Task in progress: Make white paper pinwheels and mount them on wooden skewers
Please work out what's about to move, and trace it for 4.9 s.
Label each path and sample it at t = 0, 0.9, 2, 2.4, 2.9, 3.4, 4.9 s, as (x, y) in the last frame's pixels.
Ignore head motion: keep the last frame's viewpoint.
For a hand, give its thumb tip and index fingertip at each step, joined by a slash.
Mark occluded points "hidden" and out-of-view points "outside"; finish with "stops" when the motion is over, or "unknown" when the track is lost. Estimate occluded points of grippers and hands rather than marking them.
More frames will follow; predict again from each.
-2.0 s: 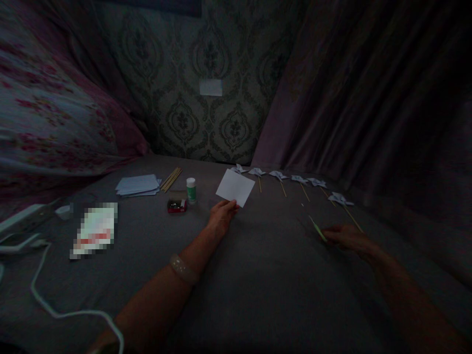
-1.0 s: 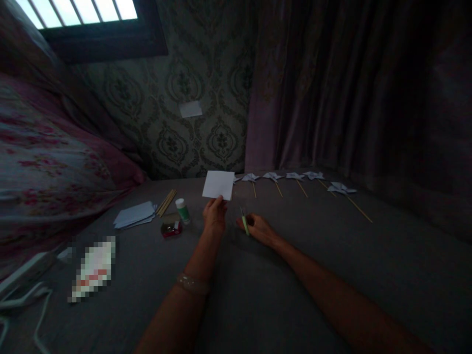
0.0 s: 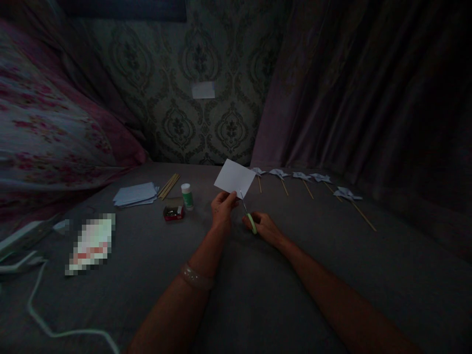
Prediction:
white paper square: (235, 178) (235, 178) (235, 179) (240, 181) (240, 182) (240, 181) (242, 194)
green-handled scissors: (249, 214) (248, 213) (247, 213) (248, 211) (248, 210) (248, 210) (273, 199)
right hand: (241, 219)/(248, 226) (241, 219)/(248, 226) (239, 221)/(248, 227) (241, 218)/(249, 225) (241, 217)/(249, 224) (241, 219)/(249, 225) (261, 200)/(263, 201)

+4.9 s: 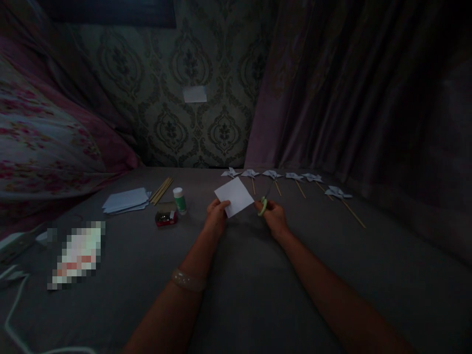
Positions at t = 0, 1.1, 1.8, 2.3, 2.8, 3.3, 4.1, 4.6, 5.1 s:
white paper square: (235, 197) (248, 197) (242, 187) (222, 178) (227, 184) (227, 184) (227, 182) (227, 182) (235, 185)
green-handled scissors: (265, 201) (271, 198) (269, 198) (241, 218) (243, 218) (242, 216) (243, 215) stops
left hand: (232, 202)/(228, 197) (245, 203)/(240, 202) (244, 201)/(239, 203) (226, 193)/(222, 195) (230, 195)/(227, 197) (230, 195)/(228, 195) (231, 195)/(227, 193) (232, 195)/(226, 189) (238, 200)/(232, 192)
right hand: (254, 202)/(256, 203) (260, 199)/(263, 200) (259, 199)/(262, 202) (234, 225)/(240, 228) (234, 223)/(243, 230) (234, 223)/(244, 229) (235, 221)/(245, 230) (237, 221)/(245, 230) (238, 219)/(247, 226)

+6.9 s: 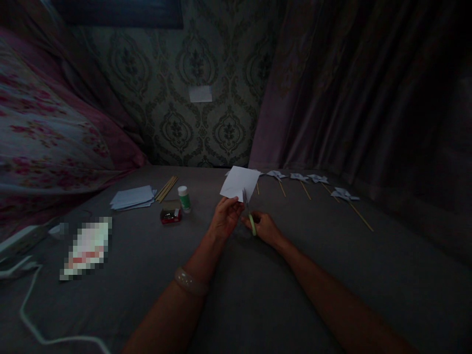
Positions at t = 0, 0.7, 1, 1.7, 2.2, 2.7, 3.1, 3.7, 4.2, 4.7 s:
white paper square: (240, 184) (237, 187) (243, 193) (245, 202) (251, 195) (247, 190) (231, 179) (234, 182) stops
green-handled scissors: (249, 213) (272, 200) (275, 200) (268, 201) (273, 200) (272, 198) (244, 217) stops
left hand: (239, 198)/(233, 198) (233, 198)/(230, 198) (238, 202)/(237, 198) (239, 202)/(236, 196) (246, 202)/(241, 202) (249, 203)/(244, 205) (237, 194)/(231, 195) (240, 196)/(235, 198) stops
right hand: (241, 219)/(249, 225) (261, 200)/(261, 203) (264, 199)/(262, 201) (258, 205)/(261, 207) (261, 201)/(263, 203) (261, 200)/(263, 204) (236, 223)/(242, 229) (238, 221)/(245, 230) stops

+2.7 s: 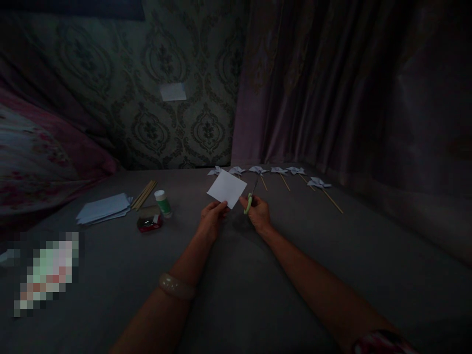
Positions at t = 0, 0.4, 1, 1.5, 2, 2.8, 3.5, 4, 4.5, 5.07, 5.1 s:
white paper square: (227, 189) (209, 180) (213, 182) (213, 181) (213, 181) (218, 181) (221, 184) (220, 184) (219, 183) (209, 184) (209, 184)
green-handled scissors: (251, 195) (226, 216) (227, 215) (228, 214) (229, 214) (231, 211) stops
left hand: (230, 201)/(225, 204) (216, 194)/(211, 196) (219, 196)/(215, 198) (219, 196)/(214, 199) (219, 195)/(215, 197) (224, 198)/(221, 198) (226, 200)/(223, 200) (224, 199)/(221, 198) (222, 198)/(219, 199) (217, 195)/(212, 199) (216, 195)/(210, 199)
right hand: (241, 197)/(244, 201) (218, 223)/(225, 228) (219, 221)/(228, 229) (219, 220)/(230, 229) (221, 219)/(230, 229) (225, 217)/(231, 225) (226, 215)/(233, 223) (226, 216)/(234, 224) (227, 217)/(233, 225) (228, 219)/(230, 222) (229, 218)/(231, 222)

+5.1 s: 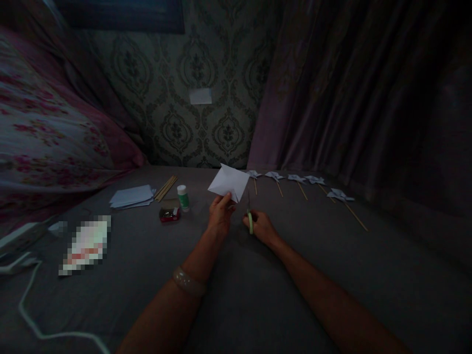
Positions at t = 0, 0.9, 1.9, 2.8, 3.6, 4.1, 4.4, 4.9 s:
white paper square: (229, 183) (242, 198) (247, 192) (229, 184) stops
green-handled scissors: (249, 212) (269, 201) (270, 203) (245, 216) stops
left hand: (234, 194)/(228, 198) (237, 203)/(235, 198) (251, 204)/(244, 206) (235, 194)/(228, 199) (238, 195)/(230, 202) (237, 195)/(231, 197) stops
right hand: (244, 218)/(245, 222) (258, 201)/(259, 205) (259, 201)/(261, 202) (236, 220)/(243, 229) stops

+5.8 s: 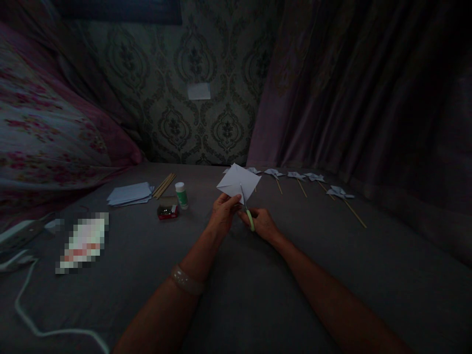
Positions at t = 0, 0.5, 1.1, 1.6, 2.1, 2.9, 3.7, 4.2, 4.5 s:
white paper square: (239, 182) (238, 183) (238, 181) (237, 182) (217, 184) (232, 184) (241, 218) (236, 217) (240, 217)
green-handled scissors: (247, 209) (247, 209) (246, 209) (246, 212) (265, 224) (309, 230) (304, 222) (312, 228) (312, 228)
left hand: (242, 196)/(238, 192) (242, 197)/(237, 193) (237, 191)/(232, 196) (235, 192)/(232, 193) (223, 189)/(214, 197) (234, 197)/(229, 196) (243, 222)/(238, 223) (235, 224)/(228, 228) (236, 226)/(232, 230)
right hand: (238, 213)/(247, 224) (238, 213)/(247, 225) (237, 215)/(247, 226) (236, 215)/(246, 227) (260, 232)/(276, 236) (317, 237)/(319, 234) (299, 227)/(301, 225) (242, 233)/(239, 220) (245, 231)/(242, 220)

